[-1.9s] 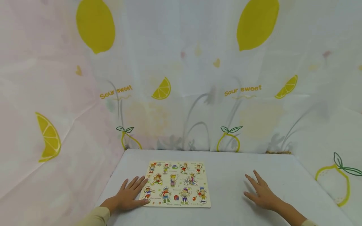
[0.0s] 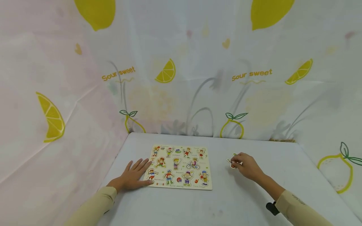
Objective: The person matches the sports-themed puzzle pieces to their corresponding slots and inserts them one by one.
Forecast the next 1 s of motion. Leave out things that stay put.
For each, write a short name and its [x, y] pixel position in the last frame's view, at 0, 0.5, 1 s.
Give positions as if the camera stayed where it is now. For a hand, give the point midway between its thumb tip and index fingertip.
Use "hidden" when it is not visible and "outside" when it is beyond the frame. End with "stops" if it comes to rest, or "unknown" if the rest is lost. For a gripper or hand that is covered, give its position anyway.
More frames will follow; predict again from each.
small wooden sports puzzle piece: [232, 163] [205, 161] hidden
right hand: [228, 165] [201, 162] unknown

